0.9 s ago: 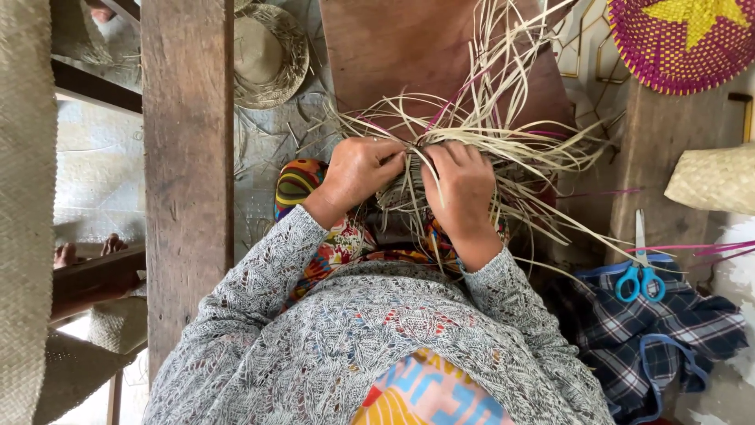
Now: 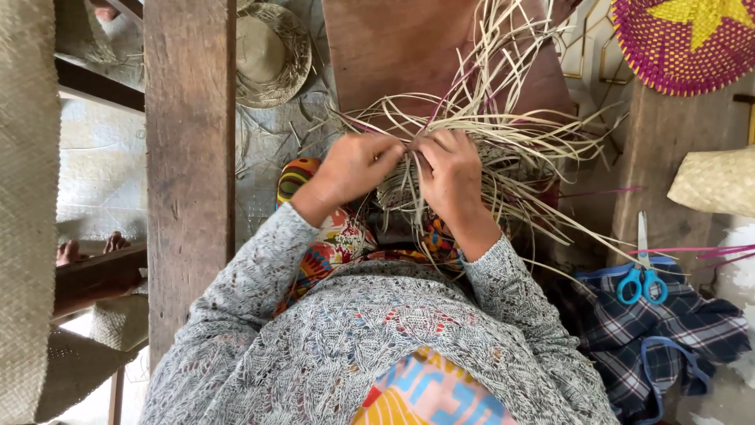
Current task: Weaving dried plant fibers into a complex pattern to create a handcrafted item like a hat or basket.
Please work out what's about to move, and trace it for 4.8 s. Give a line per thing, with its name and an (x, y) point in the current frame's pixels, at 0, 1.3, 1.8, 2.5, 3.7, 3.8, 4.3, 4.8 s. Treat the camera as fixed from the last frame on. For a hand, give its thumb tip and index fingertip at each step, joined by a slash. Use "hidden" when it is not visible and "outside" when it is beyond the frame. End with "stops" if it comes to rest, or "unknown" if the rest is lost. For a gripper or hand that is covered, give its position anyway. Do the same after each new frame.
right hand: (415, 144)/(411, 144) (413, 148)/(413, 148) (411, 149)/(412, 148) (410, 150)/(410, 151) (412, 156)/(411, 154) (419, 162)/(417, 158) (523, 185)/(520, 176) (415, 144)/(417, 141)

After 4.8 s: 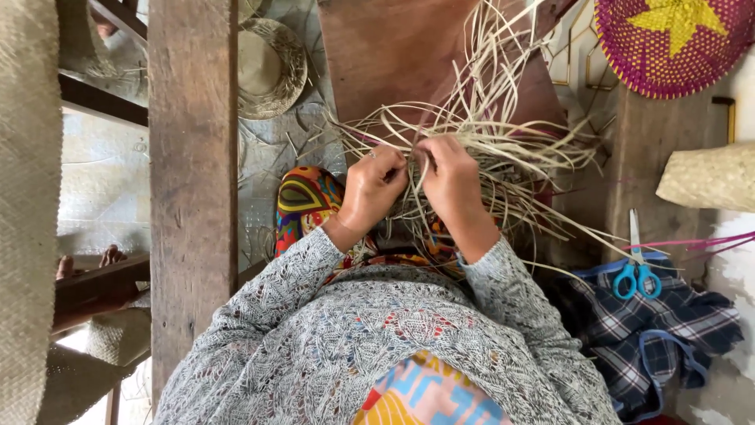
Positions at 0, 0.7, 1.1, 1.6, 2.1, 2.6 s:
left hand: (403, 168)/(403, 167) (411, 168)/(410, 172) (410, 168)/(409, 170) (411, 165)/(411, 162) (411, 167)/(412, 160) (408, 162)/(415, 151)
right hand: (415, 150)/(416, 147) (409, 150)/(412, 150) (431, 172)/(428, 175) (413, 180)/(410, 179) (415, 175)/(413, 179) (416, 182)/(418, 178)

